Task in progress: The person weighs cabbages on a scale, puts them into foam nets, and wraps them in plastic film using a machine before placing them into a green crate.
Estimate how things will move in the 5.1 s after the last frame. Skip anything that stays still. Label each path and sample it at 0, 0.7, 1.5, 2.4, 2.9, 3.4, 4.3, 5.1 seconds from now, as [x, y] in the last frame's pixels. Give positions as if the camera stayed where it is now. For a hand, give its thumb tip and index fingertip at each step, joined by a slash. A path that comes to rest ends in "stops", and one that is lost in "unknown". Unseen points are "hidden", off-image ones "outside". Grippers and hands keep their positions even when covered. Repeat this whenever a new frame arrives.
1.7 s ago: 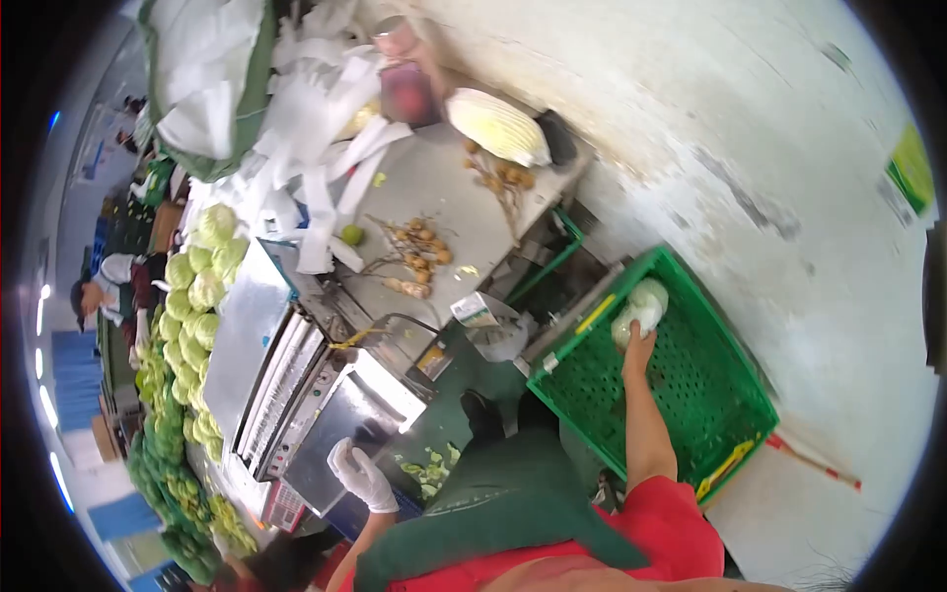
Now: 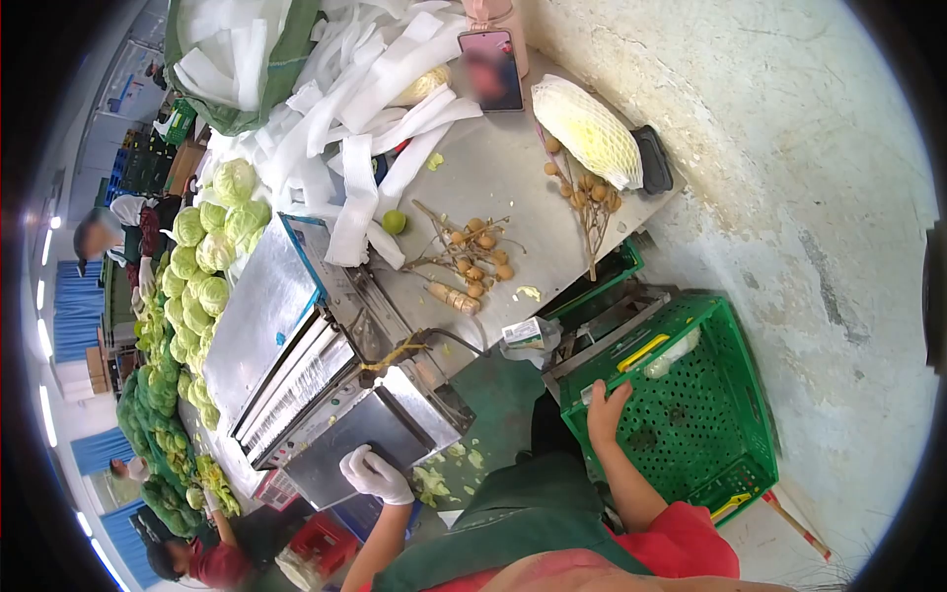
right hand: [600, 383]/[625, 371] [599, 383]/[627, 370] [635, 407]/[643, 389] [610, 408]/[615, 390] [603, 405]/[608, 389] [601, 405]/[604, 389] [585, 391]/[584, 381] [370, 154]/[339, 134]

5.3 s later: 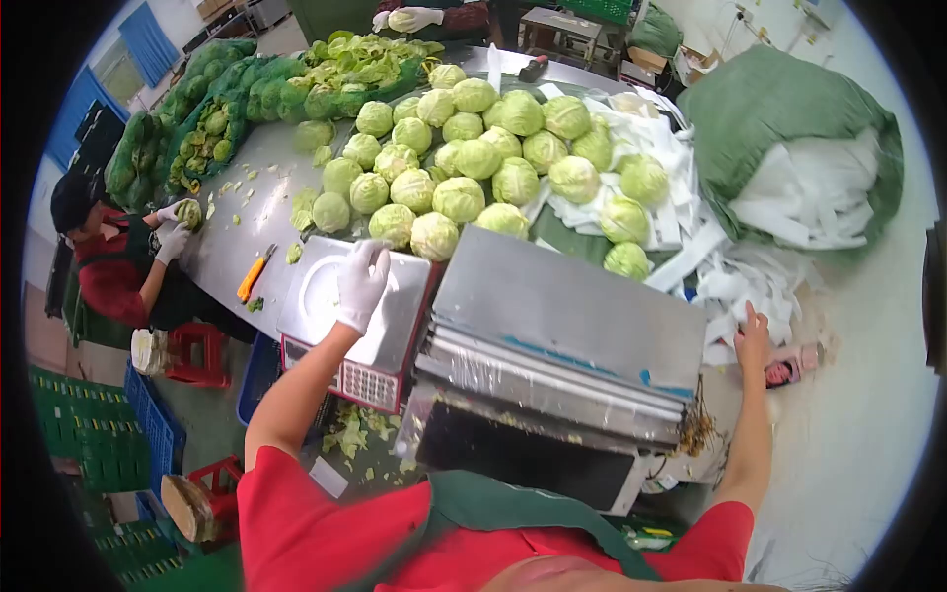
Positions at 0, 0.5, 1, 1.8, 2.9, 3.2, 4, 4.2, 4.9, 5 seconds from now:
pale green cabbage: [476, 158] [475, 157] [428, 165] [349, 276] [359, 289] stops
white foam net sleeve: hidden [790, 207] [744, 456] [610, 555] [607, 577] stops
left hand: [387, 253]/[386, 246] [480, 174]/[488, 137] [437, 182]/[424, 143] [345, 266]/[335, 253] [597, 526]/[600, 517] [605, 530]/[609, 524] stops
right hand: [741, 339]/[749, 304] [801, 216]/[813, 208] [758, 395]/[751, 391] [623, 511]/[609, 498] [611, 556]/[605, 543] unknown

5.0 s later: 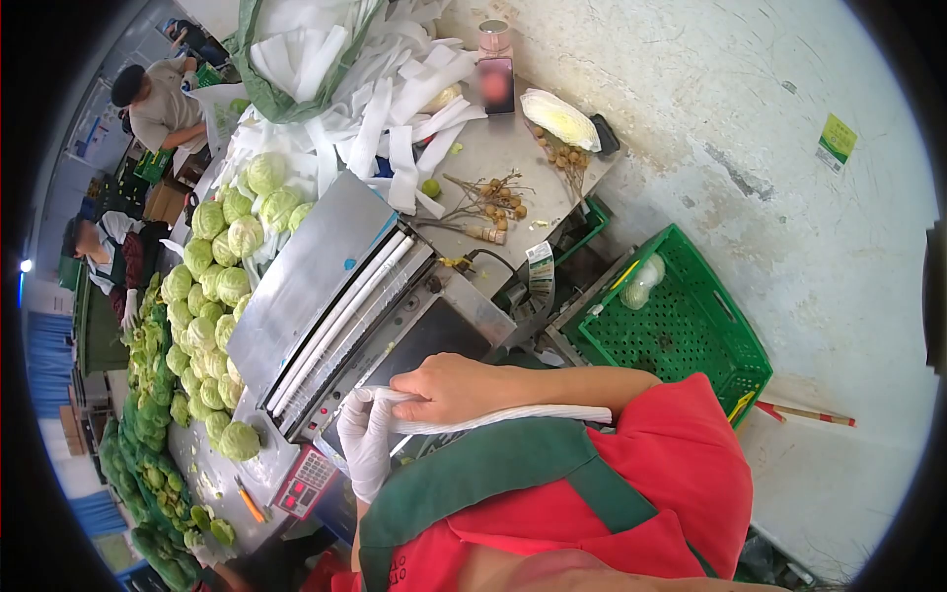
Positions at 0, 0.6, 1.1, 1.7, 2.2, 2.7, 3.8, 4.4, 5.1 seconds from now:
pale green cabbage: [238, 441] [238, 441] [238, 441] [238, 441] [238, 441] [234, 440] [293, 296] stops
smaller green cabbage: hidden hidden hidden hidden [212, 395] [212, 395] [212, 395] [209, 383] [222, 366]
white foam net sleeve: [481, 419] [483, 412] [491, 403] [497, 402] [444, 409] [343, 447] [305, 455] [301, 467] [309, 319]
left hand: [381, 401]/[382, 393] [380, 400]/[381, 396] [384, 399]/[378, 382] [397, 399]/[386, 382] [327, 426]/[314, 416] [243, 434]/[214, 450] [216, 413]/[210, 407] [214, 374]/[187, 368] [229, 376]/[199, 356]
right hand: [399, 415]/[413, 402] [412, 411]/[419, 399] [424, 394]/[432, 390] [432, 398]/[437, 392] [404, 407]/[416, 402] [317, 442]/[329, 438] [289, 443]/[301, 442] [283, 454]/[294, 449] [256, 294]/[266, 304]

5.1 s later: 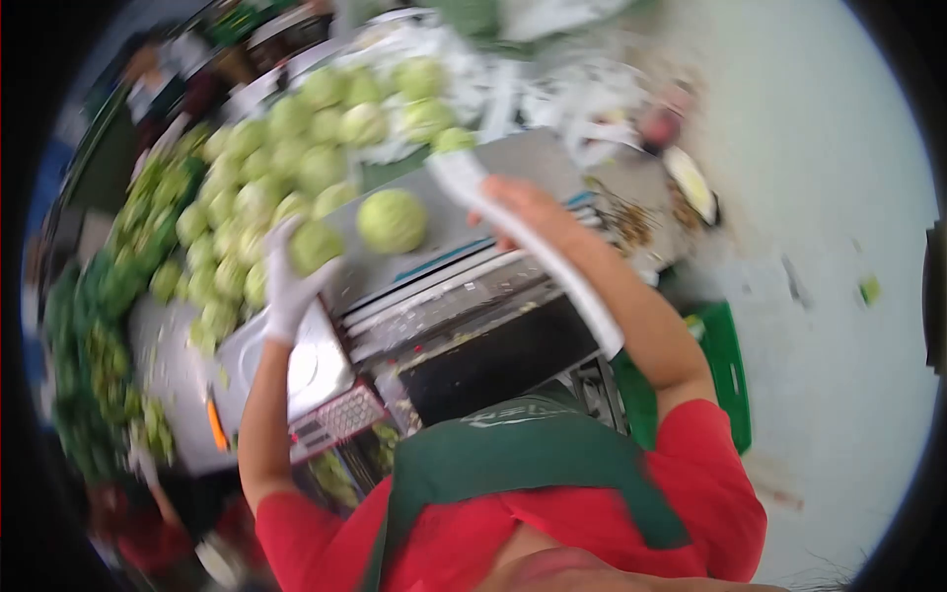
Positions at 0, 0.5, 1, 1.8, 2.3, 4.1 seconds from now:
pale green cabbage: [391, 222] [391, 222] [391, 222] [391, 222] [391, 222] [510, 273]
smaller green cabbage: [314, 247] [387, 239] [408, 239] stops
white foam net sleeve: [536, 244] [504, 227] [577, 294] [619, 399] [575, 424] [515, 272]
left hand: [332, 263]/[299, 219] [408, 259]/[376, 209] [458, 240]/[417, 195] [589, 295]/[589, 300] [560, 308]/[548, 291] [489, 280]/[494, 255]
right hand: [483, 185]/[467, 202] [443, 173]/[443, 192] [539, 244]/[537, 258] [619, 316]/[585, 281] [610, 312]/[598, 307] [563, 233]/[550, 231]

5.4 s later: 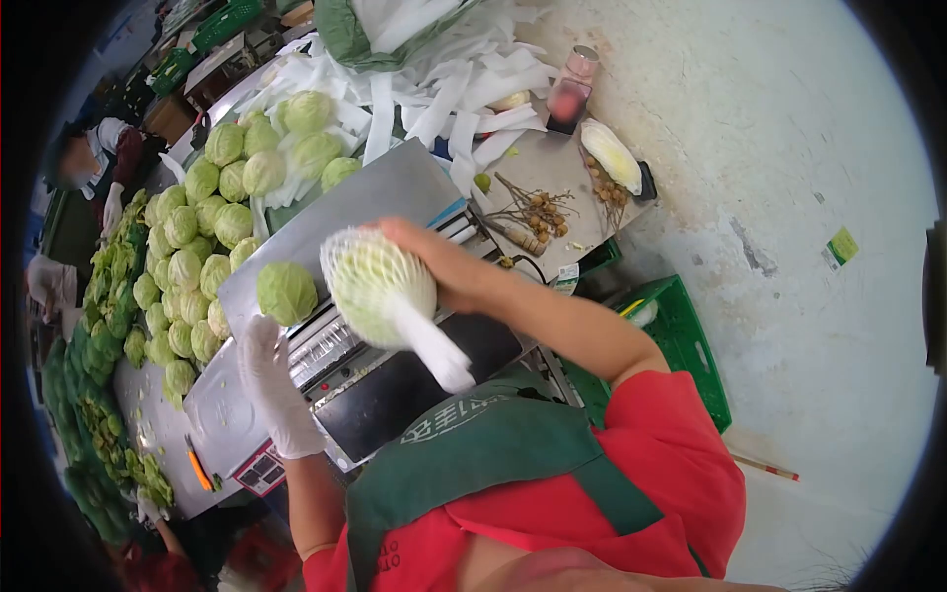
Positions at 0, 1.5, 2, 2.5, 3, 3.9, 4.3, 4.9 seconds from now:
pale green cabbage: [380, 293] [376, 214] [376, 214] [376, 214] [376, 214] [376, 214] [376, 214] [347, 251]
smaller green cabbage: [286, 293] [286, 293] [286, 293] [286, 293] [286, 293] [337, 405] [288, 326] [295, 284]
white foam net sleeve: [385, 297] [382, 217] [382, 217] [382, 217] [382, 217] [382, 217] [382, 217] [350, 252]
white foam net sleeve: hidden [307, 74] [425, 393] [422, 457] [272, 291] [336, 408] [293, 313] [294, 285]
left hand: [247, 339]/[259, 320] [221, 298]/[207, 282] [349, 374]/[336, 353] [328, 371]/[321, 372] [236, 319]/[234, 321] [256, 386]/[259, 359] [261, 320]/[267, 300] [286, 275]/[283, 252]
right hand: [383, 230]/[356, 238] [352, 75]/[352, 63] [374, 374]/[374, 361] [350, 376]/[347, 363] [305, 282]/[317, 262] [329, 347]/[313, 363] [298, 270]/[296, 201] [328, 227]/[339, 220]

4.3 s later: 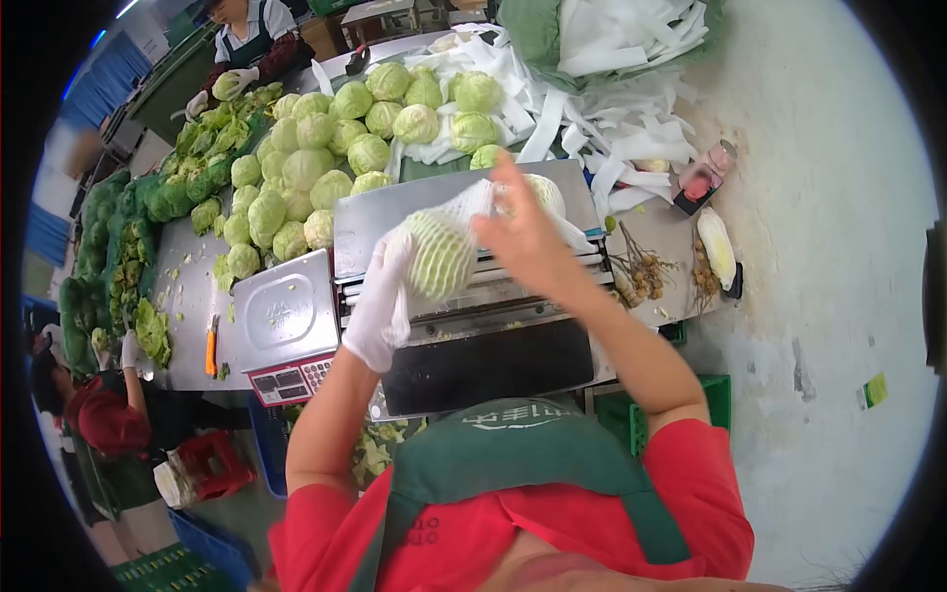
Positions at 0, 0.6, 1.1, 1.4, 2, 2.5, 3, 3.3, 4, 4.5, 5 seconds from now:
pale green cabbage: [539, 200] [489, 225] [488, 223] [488, 222] [489, 221] [488, 221] [489, 222] [496, 226] stops
smaller green cabbage: [435, 256] [430, 230] [423, 232] [420, 231] [418, 230] [416, 229] [420, 228] stops
white foam net sleeve: [547, 209] [493, 227] [489, 222] [489, 221] [490, 220] [490, 219] [490, 220] [494, 222] [500, 219] stops
white foam net sleeve: [440, 249] [425, 231] [417, 232] [414, 231] [412, 230] [411, 229] [414, 228] stops
left hand: [413, 239]/[414, 226] [422, 218]/[428, 198] [409, 201]/[419, 201] [400, 195]/[414, 198] unknown
right hand: [482, 212]/[502, 157] [488, 196]/[491, 196] [490, 191]/[498, 199] [490, 190]/[494, 195] [491, 191]/[497, 196] [490, 190]/[496, 195] [491, 190]/[496, 193] [494, 189]/[504, 193] [499, 188]/[507, 205] stops

